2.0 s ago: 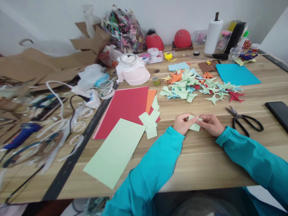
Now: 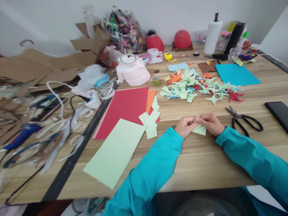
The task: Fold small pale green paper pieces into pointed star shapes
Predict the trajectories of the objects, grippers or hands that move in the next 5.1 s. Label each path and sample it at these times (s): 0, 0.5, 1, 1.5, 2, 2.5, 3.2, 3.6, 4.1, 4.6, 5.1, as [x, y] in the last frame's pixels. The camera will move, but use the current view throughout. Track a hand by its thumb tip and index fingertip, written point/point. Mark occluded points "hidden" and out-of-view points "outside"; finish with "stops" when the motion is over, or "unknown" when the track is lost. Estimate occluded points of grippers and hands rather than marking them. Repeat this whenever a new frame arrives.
left hand: [202, 123]/[199, 127] [199, 123]/[197, 126] [197, 123]/[195, 126] [196, 123]/[194, 126] [196, 124]/[194, 126] [194, 123]/[194, 126] [200, 119]/[197, 125] [201, 121]/[197, 127] [199, 122]/[196, 125] [196, 123]/[195, 125] [196, 123]/[194, 125]
right hand: [196, 121]/[203, 127] [197, 119]/[199, 125] [200, 115]/[200, 122] [200, 115]/[201, 123] [199, 116]/[200, 123] [200, 113]/[202, 122] [195, 121]/[199, 125] [197, 117]/[199, 124] [198, 117]/[199, 125] [199, 115]/[200, 124] [200, 114]/[199, 121]

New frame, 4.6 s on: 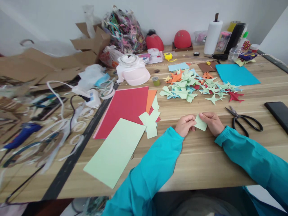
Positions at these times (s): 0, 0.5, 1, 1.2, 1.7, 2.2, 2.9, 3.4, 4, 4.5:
left hand: [196, 122]/[195, 125] [196, 123]/[194, 125] [199, 120]/[195, 126] [203, 123]/[199, 127] [201, 119]/[196, 125] [201, 121]/[198, 123] [203, 126]/[201, 128] [202, 123]/[200, 125] [201, 121]/[199, 123] [199, 119]/[197, 125]
right hand: [199, 115]/[200, 124] [200, 114]/[199, 121] [200, 113]/[200, 120] [200, 114]/[199, 123] [196, 121]/[200, 126] [197, 120]/[199, 125] [197, 118]/[199, 126] [200, 114]/[198, 124] [200, 114]/[199, 124] [201, 112]/[200, 122]

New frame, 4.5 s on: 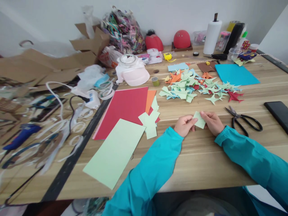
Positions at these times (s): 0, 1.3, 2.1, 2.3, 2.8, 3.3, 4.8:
small pale green paper square: [199, 120] [198, 114] [192, 114] [193, 117] [190, 116] [193, 114] [197, 113]
left hand: [199, 119]/[196, 125] [194, 114]/[193, 119] [189, 114]/[188, 112] [191, 116]/[190, 112] [192, 114]/[186, 108] [193, 114]/[188, 107] [196, 117]/[189, 114]
right hand: [200, 112]/[200, 123] [200, 113]/[199, 119] [200, 116]/[198, 113] [200, 116]/[196, 109] [198, 122]/[195, 115] [198, 120]/[196, 116] [199, 114]/[202, 114]

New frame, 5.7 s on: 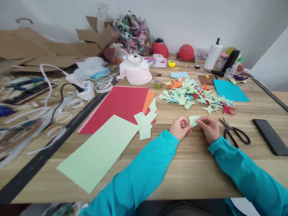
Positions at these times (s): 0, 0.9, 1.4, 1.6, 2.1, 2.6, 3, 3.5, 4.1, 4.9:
left hand: [195, 126]/[188, 124] [196, 127]/[189, 126] [195, 125]/[189, 121] [197, 127]/[187, 121] [198, 127]/[195, 131] [197, 127]/[195, 132] [197, 127]/[192, 132] [194, 123]/[193, 131] stops

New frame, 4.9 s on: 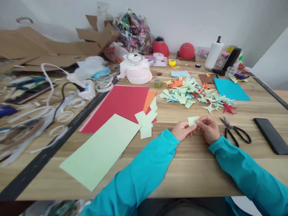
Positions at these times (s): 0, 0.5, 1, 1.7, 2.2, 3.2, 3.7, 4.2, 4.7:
left hand: [198, 126]/[196, 130] [197, 124]/[194, 129] [198, 128]/[194, 132] [199, 129]/[195, 132] [199, 130]/[195, 131] [194, 122]/[191, 128] [192, 119]/[191, 126] [198, 127]/[193, 130] [197, 125]/[192, 128]
right hand: [197, 122]/[199, 122] [201, 117]/[198, 123] [195, 122]/[200, 135] [195, 123]/[199, 135] [193, 127]/[199, 137] [198, 120]/[201, 134] [196, 121]/[200, 133] [192, 128]/[196, 137] [193, 126]/[195, 134]

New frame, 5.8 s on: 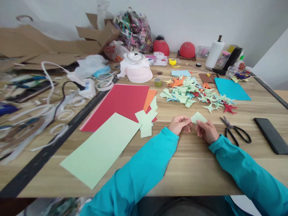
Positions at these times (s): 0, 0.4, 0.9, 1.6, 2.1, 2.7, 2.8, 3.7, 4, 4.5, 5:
small pale green paper square: [198, 118] [197, 118] [196, 120] [195, 120] [192, 118] [195, 125] [195, 124] [192, 125] stops
left hand: [194, 120]/[190, 123] [193, 120]/[189, 123] [193, 120]/[188, 123] [190, 115]/[189, 121] [192, 117]/[188, 117] [194, 120]/[189, 122] [194, 120]/[188, 122] [192, 118]/[190, 119] [193, 119]/[192, 120] stops
right hand: [196, 121]/[195, 130] [195, 122]/[195, 131] [192, 126]/[194, 133] [194, 123]/[193, 133] [197, 121]/[194, 122] [194, 124]/[196, 120] [194, 125]/[195, 120] [195, 126]/[191, 121] [195, 122]/[190, 123] [193, 125]/[190, 125] [193, 125]/[190, 125]

